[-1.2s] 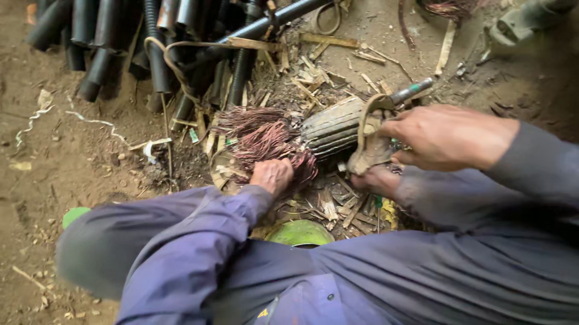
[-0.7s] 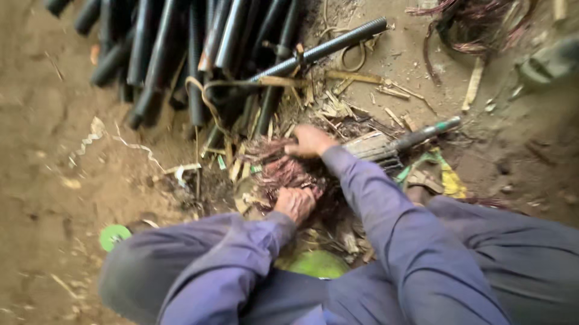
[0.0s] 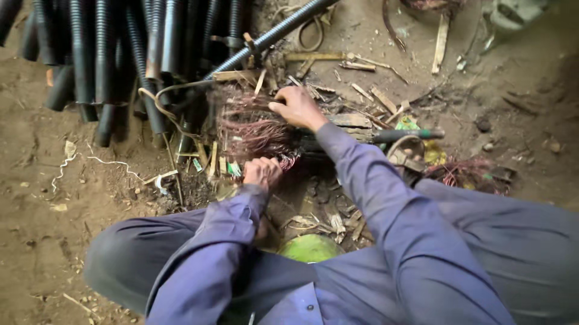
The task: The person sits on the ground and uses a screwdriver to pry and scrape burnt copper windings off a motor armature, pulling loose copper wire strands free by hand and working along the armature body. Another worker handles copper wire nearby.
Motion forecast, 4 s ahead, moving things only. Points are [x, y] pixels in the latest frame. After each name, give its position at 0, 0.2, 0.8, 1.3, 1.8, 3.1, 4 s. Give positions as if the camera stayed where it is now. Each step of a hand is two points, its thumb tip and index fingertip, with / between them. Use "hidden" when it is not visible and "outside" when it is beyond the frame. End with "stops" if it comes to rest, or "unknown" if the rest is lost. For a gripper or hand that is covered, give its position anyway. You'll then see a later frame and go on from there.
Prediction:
screwdriver: hidden hidden hidden hidden [385, 172] hidden [362, 190]
left hand: [278, 161]/[271, 165] [273, 167]/[270, 173] [276, 156]/[272, 154] [309, 173]/[304, 163] [330, 185]/[326, 180] [379, 225]/[379, 216] [370, 225]/[369, 215]
right hand: [261, 102]/[269, 97] [269, 92]/[276, 91] [322, 89]/[328, 68] [438, 149]/[444, 110] [515, 192]/[525, 142] [460, 234]/[446, 176] [429, 241]/[416, 184]

